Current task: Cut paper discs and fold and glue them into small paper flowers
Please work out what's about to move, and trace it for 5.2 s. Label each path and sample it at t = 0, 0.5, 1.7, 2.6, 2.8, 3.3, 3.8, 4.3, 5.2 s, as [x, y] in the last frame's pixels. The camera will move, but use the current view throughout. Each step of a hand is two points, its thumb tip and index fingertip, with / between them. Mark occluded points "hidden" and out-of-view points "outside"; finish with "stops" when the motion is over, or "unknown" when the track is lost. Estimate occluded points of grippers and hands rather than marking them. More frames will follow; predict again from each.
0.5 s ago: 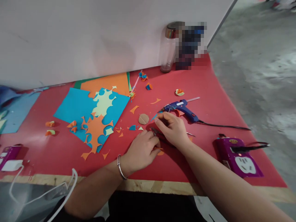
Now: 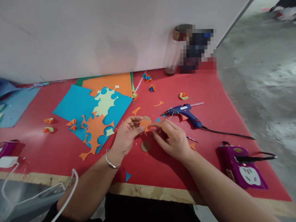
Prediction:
left hand: [148, 127]/[140, 120] [150, 129]/[146, 129] [152, 130]/[143, 121] [152, 132]/[146, 129] [150, 133]/[147, 128] [149, 132]/[147, 129] [150, 130]/[146, 125] [149, 127]/[143, 126] [149, 123]/[143, 128]
right hand: [154, 129]/[148, 128] [152, 132]/[146, 133] [150, 127]/[151, 132] [149, 130]/[154, 135] [149, 131]/[152, 136] [149, 132]/[155, 137] [150, 129]/[152, 133] [153, 125]/[155, 130] [153, 132]/[148, 136]

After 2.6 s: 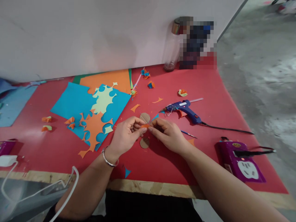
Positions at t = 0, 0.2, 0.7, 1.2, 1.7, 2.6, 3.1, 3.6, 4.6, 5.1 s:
left hand: [150, 128]/[144, 126] [148, 130]/[145, 125] [147, 129]/[145, 126] [148, 126]/[145, 122] [147, 124]/[141, 123] [148, 120]/[141, 124] [149, 126]/[140, 121] [147, 129]/[141, 120] [147, 131]/[144, 120] [146, 130]/[145, 120]
right hand: [147, 127]/[153, 132] [147, 128]/[151, 132] [148, 129]/[154, 133] [148, 125]/[151, 129] [151, 121]/[154, 127] [151, 128]/[147, 133] [147, 134]/[146, 140] [146, 135]/[146, 141] [151, 127]/[149, 133] [150, 127]/[149, 132]

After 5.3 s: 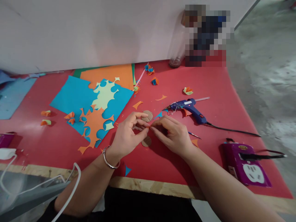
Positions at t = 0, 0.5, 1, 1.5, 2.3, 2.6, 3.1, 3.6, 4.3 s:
left hand: [148, 129]/[147, 118] [148, 132]/[148, 119] [148, 133]/[149, 124] [151, 136]/[153, 127] [155, 125]/[147, 123] [157, 126]/[150, 124] [156, 124]/[147, 123] [157, 124]/[150, 125] [148, 123]/[144, 121]
right hand: [152, 125]/[151, 130] [152, 128]/[152, 133] [151, 130]/[153, 135] [152, 133]/[156, 138] [151, 125]/[150, 129] [154, 126]/[153, 131] [156, 124]/[154, 129] [156, 125]/[155, 131] [152, 123]/[151, 128]

